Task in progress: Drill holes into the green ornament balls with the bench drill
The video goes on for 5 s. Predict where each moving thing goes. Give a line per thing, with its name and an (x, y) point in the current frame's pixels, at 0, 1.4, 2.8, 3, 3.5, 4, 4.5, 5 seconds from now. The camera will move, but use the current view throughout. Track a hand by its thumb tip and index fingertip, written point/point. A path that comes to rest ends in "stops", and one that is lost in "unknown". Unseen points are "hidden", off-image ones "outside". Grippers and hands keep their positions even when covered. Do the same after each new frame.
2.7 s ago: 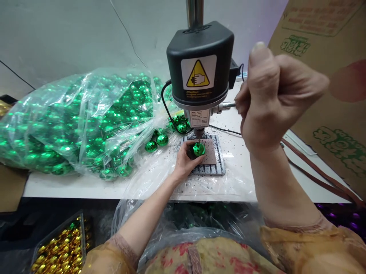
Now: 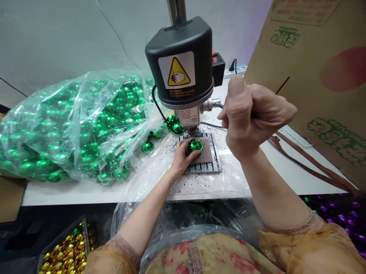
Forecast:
green ornament ball: (147, 147) (147, 147) (170, 147) (179, 147) (192, 145) (196, 147) stops
left hand: (199, 150)/(195, 138) (200, 151)/(195, 139) (167, 146)/(166, 137) (181, 146)/(176, 139) (195, 148)/(188, 138) (200, 153)/(193, 139) stops

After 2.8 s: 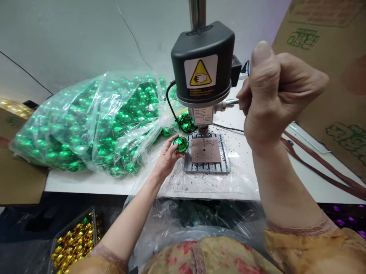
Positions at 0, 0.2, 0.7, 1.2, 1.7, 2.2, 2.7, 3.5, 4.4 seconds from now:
drill press feed lever: (236, 101) (238, 101) (240, 102) (239, 102) (239, 106) (236, 110) (236, 103) stops
green ornament ball: (181, 144) (189, 144) (202, 143) (206, 146) (206, 145) (205, 146) (205, 146) (193, 219) hidden
green ornament ball: (166, 132) (166, 132) (166, 132) (166, 132) (166, 132) (166, 132) (166, 132) (166, 132) (175, 141)
left hand: (178, 143)/(176, 135) (191, 144)/(185, 137) (205, 147)/(197, 137) (208, 152)/(202, 139) (209, 152)/(203, 139) (209, 152)/(203, 139) (208, 152)/(202, 139) (196, 213)/(198, 197) (171, 138)/(170, 134)
right hand: (261, 48)/(240, 98) (257, 44)/(243, 100) (258, 45)/(250, 104) (255, 59)/(244, 111) (252, 93)/(241, 129) (248, 112)/(243, 137) (252, 73)/(239, 115) (258, 36)/(238, 92) (259, 42)/(240, 97)

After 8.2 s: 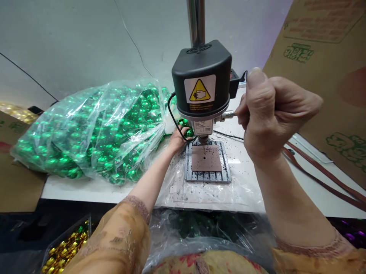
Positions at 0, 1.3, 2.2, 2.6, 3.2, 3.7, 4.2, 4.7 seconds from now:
drill press feed lever: (234, 114) (241, 115) (241, 119) (237, 122) (236, 123) (237, 116) stops
green ornament ball: (188, 132) (201, 152) (206, 154) (206, 153) (206, 153) (196, 206) hidden hidden
left hand: (192, 137)/(191, 128) (204, 158)/(201, 144) (211, 159)/(203, 147) (211, 159)/(204, 148) (211, 159)/(203, 147) (205, 205)/(202, 192) (196, 133)/(197, 131) (194, 133)/(192, 128)
right hand: (252, 72)/(239, 115) (254, 80)/(239, 123) (253, 103)/(240, 137) (250, 120)/(246, 148) (244, 122)/(245, 150) (248, 69)/(240, 113) (250, 69)/(241, 116) (251, 71)/(241, 117)

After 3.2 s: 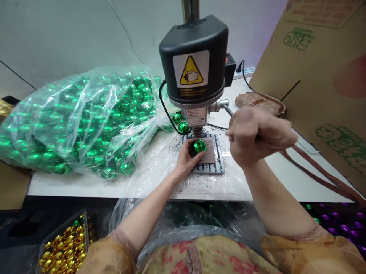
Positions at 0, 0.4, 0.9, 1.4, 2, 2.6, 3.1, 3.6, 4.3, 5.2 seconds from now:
drill press feed lever: (229, 112) (231, 102) (229, 102) (229, 102) (231, 104) (231, 105) (231, 108) (231, 111) (232, 107) (229, 101)
green ornament ball: (200, 146) (189, 198) hidden hidden hidden hidden hidden hidden hidden hidden
green ornament ball: (184, 127) (184, 127) (181, 123) (182, 123) (192, 142) (200, 147) (200, 147) (200, 147) (200, 148) hidden
left hand: (205, 152)/(197, 140) (198, 197)/(196, 184) (190, 126)/(191, 124) (188, 126)/(186, 120) (192, 144)/(189, 135) (203, 153)/(198, 139) (204, 153)/(199, 140) (204, 153)/(198, 140) (203, 153)/(197, 141) (171, 130)/(170, 127)
right hand: (238, 110)/(238, 141) (245, 41)/(235, 99) (248, 43)/(235, 103) (248, 46)/(236, 104) (249, 50)/(235, 105) (250, 51)/(238, 109) (249, 92)/(235, 131) (242, 112)/(236, 139) (246, 77)/(236, 121) (249, 45)/(232, 101)

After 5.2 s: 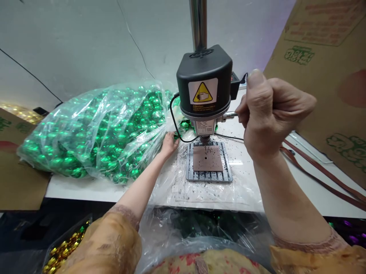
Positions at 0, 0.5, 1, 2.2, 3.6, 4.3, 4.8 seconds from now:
drill press feed lever: (235, 114) (235, 114) (236, 117) (238, 117) (235, 123) (235, 116) (232, 115)
green ornament ball: (175, 137) (180, 142) (180, 147) (207, 153) (207, 154) (203, 159) hidden
left hand: (179, 138)/(178, 135) (179, 139)/(182, 138) (184, 149)/(178, 140) (211, 158)/(205, 147) (211, 159)/(204, 148) (209, 166)/(202, 155) (177, 145)/(180, 142)
right hand: (251, 73)/(238, 114) (253, 72)/(240, 115) (252, 75)/(240, 116) (254, 78)/(241, 119) (244, 124)/(243, 147) (248, 68)/(237, 109) (254, 70)/(239, 111)

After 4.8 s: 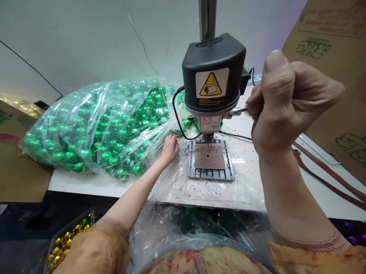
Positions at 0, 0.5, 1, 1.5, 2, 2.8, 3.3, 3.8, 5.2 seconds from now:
drill press feed lever: (242, 110) (245, 109) (249, 110) (251, 110) (251, 111) (246, 118) (244, 119) (250, 109) (251, 111)
green ornament ball: hidden (179, 138) (191, 147) (203, 149) (209, 152) (209, 152) (210, 151) (204, 166) hidden
left hand: (178, 142)/(182, 138) (179, 132)/(180, 131) (188, 143)/(196, 147) (207, 155)/(201, 141) (214, 157)/(207, 143) (214, 157)/(208, 144) (214, 158)/(208, 145) (213, 173)/(204, 160) (206, 153)/(202, 140)
right hand: (273, 57)/(250, 105) (269, 60)/(252, 107) (272, 58)/(255, 109) (276, 58)/(256, 110) (270, 59)/(257, 112) (261, 118)/(255, 146) (244, 131)/(250, 152) (268, 44)/(251, 97) (278, 57)/(255, 109)

